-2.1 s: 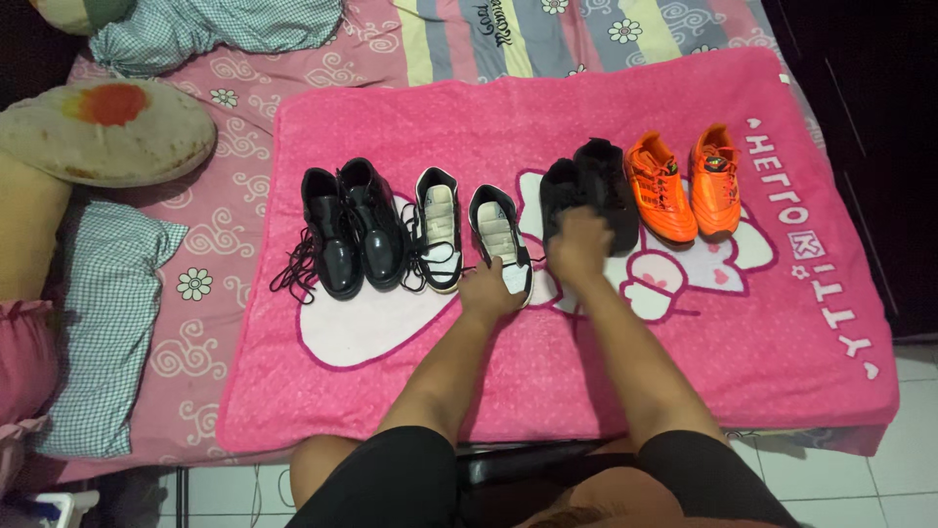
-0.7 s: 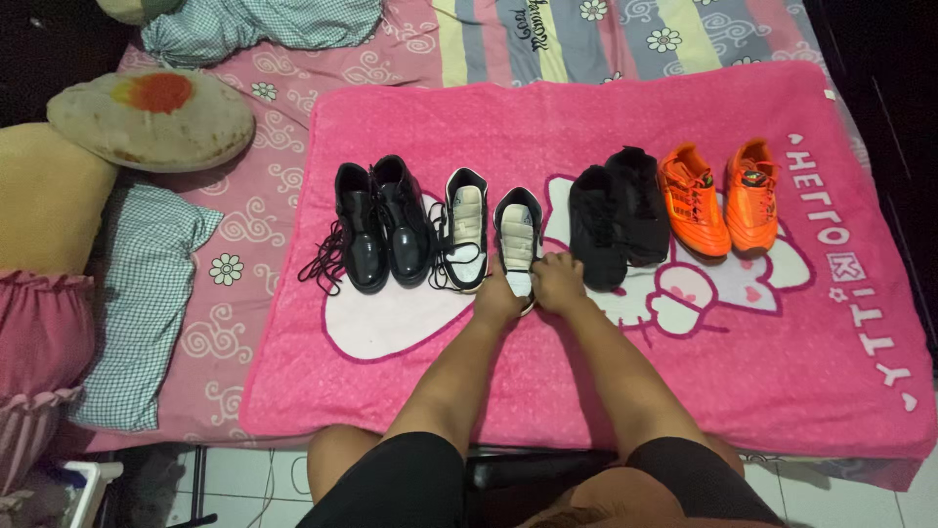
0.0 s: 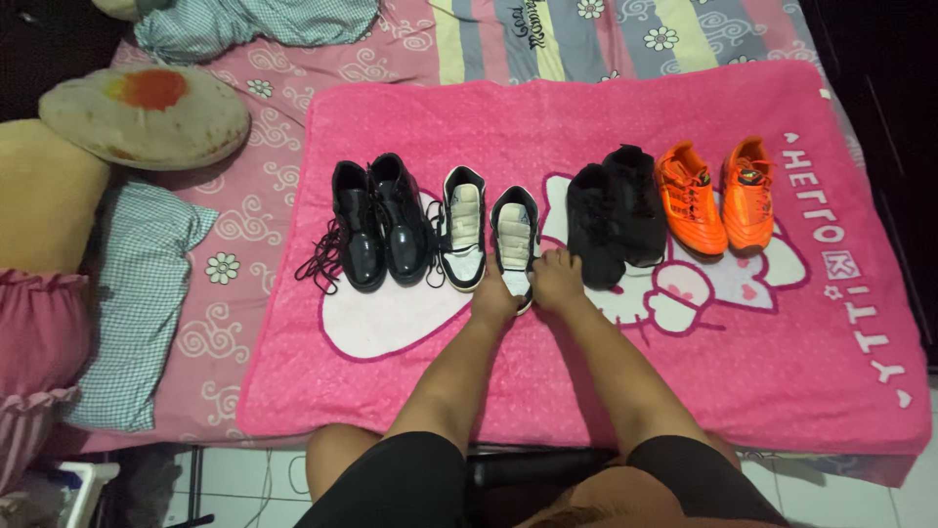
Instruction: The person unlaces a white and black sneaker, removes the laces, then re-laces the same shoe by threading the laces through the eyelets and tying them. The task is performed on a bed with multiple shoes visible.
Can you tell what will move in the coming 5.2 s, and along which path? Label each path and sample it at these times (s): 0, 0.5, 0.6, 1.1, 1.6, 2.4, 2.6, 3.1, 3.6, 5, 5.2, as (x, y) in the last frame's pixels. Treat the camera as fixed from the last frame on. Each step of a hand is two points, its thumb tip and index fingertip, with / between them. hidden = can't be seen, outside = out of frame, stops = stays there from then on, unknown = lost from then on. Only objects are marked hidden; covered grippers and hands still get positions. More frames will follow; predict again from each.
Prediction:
black shoelace: (532, 270) (570, 260) (556, 264) (558, 255) (550, 250) (541, 274) (537, 273) (541, 279) (549, 240) (546, 229) (572, 161)
left hand: (523, 299)/(487, 251) (522, 300)/(486, 252) (523, 299)/(488, 253) (522, 300)/(487, 258) (535, 285)/(521, 271) (527, 269)/(526, 271) (527, 270)/(525, 272) (523, 271)/(519, 273) (562, 266)/(552, 246) (582, 196)/(569, 185) (536, 178)/(503, 181)
right hand: (529, 277)/(537, 265) (636, 223)/(646, 214) (583, 245)/(587, 227) (576, 244)/(579, 243) (564, 242)/(566, 246) (541, 269)/(554, 271) (536, 273)/(547, 266) (549, 264)/(550, 265) (556, 217)/(556, 225) (553, 189)/(534, 163) (592, 158)/(572, 163)

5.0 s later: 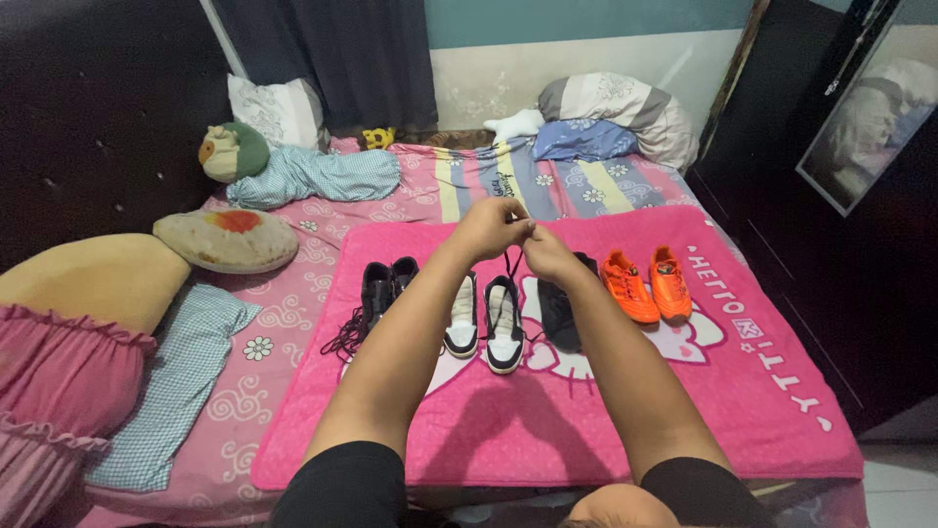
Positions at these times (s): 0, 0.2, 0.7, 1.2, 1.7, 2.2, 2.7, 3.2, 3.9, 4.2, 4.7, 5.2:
black shoelace: (514, 258) (524, 212) (490, 230) (449, 217) (447, 238) (493, 240) (496, 236) (465, 231) (487, 230) (475, 228) (440, 220) (445, 246)
left hand: (530, 225)/(524, 224) (504, 214)/(487, 220) (486, 192)/(481, 193) (398, 194)/(388, 177) (380, 199)/(367, 203) (487, 244)/(483, 233) (488, 238)/(485, 237) (398, 221)/(394, 227) (485, 239)/(483, 237) (462, 229)/(457, 232) (367, 210)/(367, 219) (351, 249)/(347, 255)
right hand: (517, 238)/(505, 226) (537, 216)/(526, 219) (482, 253)/(477, 266) (506, 244)/(506, 258) (512, 256)/(521, 268) (492, 237)/(494, 252) (503, 235)/(506, 251) (522, 236)/(526, 251) (498, 226)/(502, 235) (489, 227)/(494, 238) (513, 231)/(517, 244) (533, 239)/(537, 250)

